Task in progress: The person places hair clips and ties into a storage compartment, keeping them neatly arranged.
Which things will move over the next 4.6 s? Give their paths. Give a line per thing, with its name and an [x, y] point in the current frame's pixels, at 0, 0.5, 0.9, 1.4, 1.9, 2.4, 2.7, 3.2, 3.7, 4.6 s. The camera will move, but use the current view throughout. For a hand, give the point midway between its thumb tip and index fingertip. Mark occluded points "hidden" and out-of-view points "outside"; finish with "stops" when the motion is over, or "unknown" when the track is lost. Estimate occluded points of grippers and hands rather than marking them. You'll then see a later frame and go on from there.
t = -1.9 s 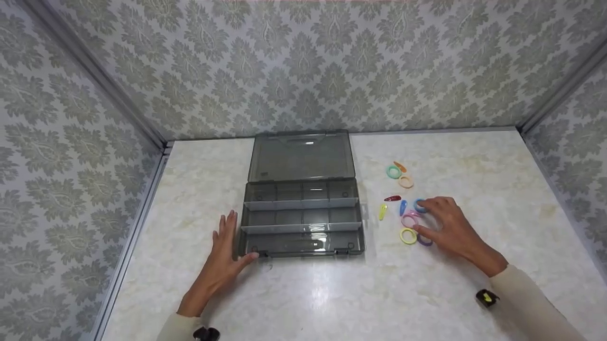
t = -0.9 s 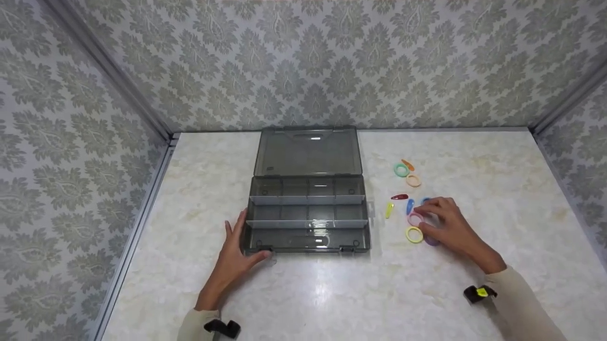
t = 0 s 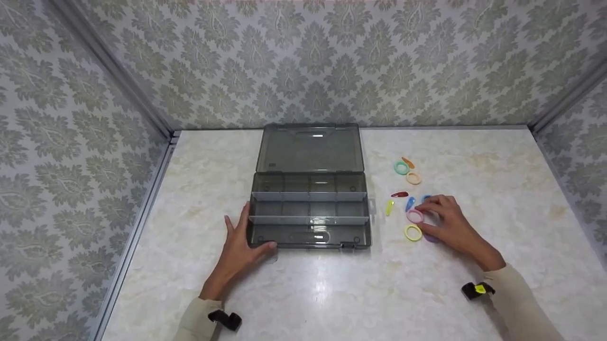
pink hair tie: [414, 216] [414, 212] [410, 204] [397, 195] [381, 192] [369, 186] [357, 185] [343, 183] [335, 178] [309, 184]
right hand: [409, 216] [409, 214] [406, 205] [392, 197] [377, 193] [364, 188] [352, 187] [339, 185] [331, 179] [306, 184]

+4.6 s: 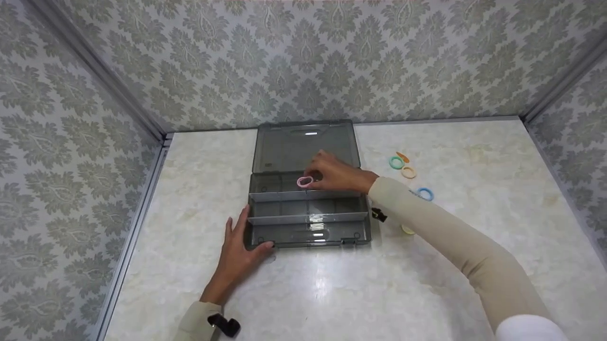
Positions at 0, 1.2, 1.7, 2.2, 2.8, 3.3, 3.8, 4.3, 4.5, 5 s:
pink hair tie: [304, 182] [275, 185] [269, 187] stops
right hand: [302, 182] [274, 185] [267, 186] [280, 181] [319, 171] [349, 170] [381, 166] [396, 169] [401, 170] [403, 171]

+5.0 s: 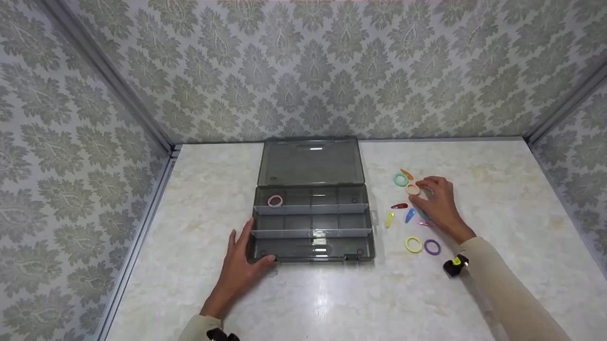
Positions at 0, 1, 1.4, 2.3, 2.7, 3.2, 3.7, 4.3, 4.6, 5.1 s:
peach hair tie: [413, 189] [412, 187] [402, 182] [359, 175] [345, 176] [330, 179] [321, 184] [313, 192] [305, 194] [296, 198]
right hand: [407, 188] [405, 187] [392, 181] [354, 176] [339, 176] [326, 178] [315, 184] [309, 194] [301, 195] [292, 198]

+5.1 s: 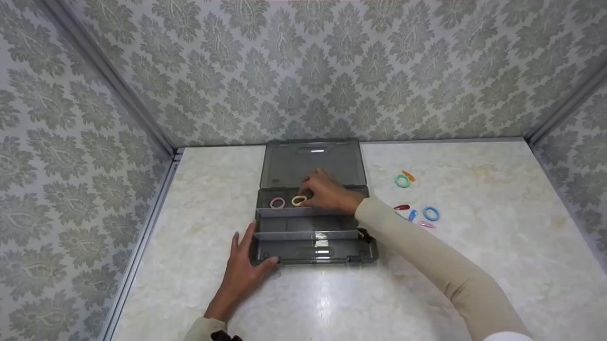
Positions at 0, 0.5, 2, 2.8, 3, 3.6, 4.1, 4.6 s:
right hand: [295, 200] [288, 202] [326, 182] [374, 177] [383, 178] [397, 180] stops

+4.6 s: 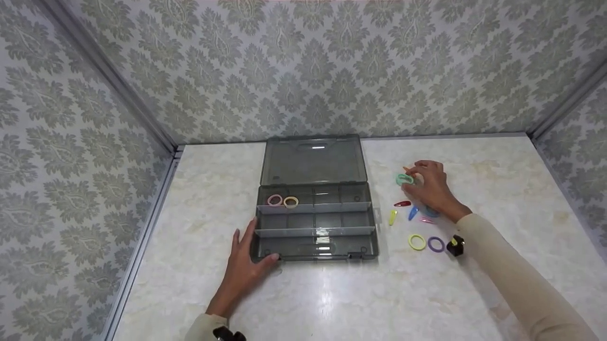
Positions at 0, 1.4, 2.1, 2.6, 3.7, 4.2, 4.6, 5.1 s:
mint green hair tie: [404, 178] [367, 177] [345, 183] [332, 189] [313, 195] [311, 199] stops
right hand: [400, 179] [362, 177] [339, 184] [327, 189] [309, 195] [306, 198] [303, 200] [308, 192]

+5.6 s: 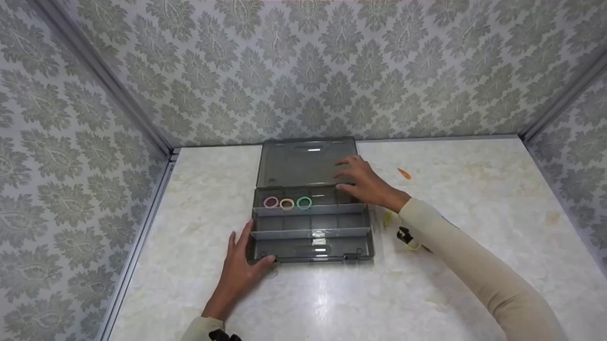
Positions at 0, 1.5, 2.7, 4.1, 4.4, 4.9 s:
blue hair tie: [427, 211] [427, 211] [427, 211] [425, 200] [414, 197] [394, 196]
right hand: [329, 182] [413, 196] [424, 210] [420, 201] [409, 198] [390, 197]

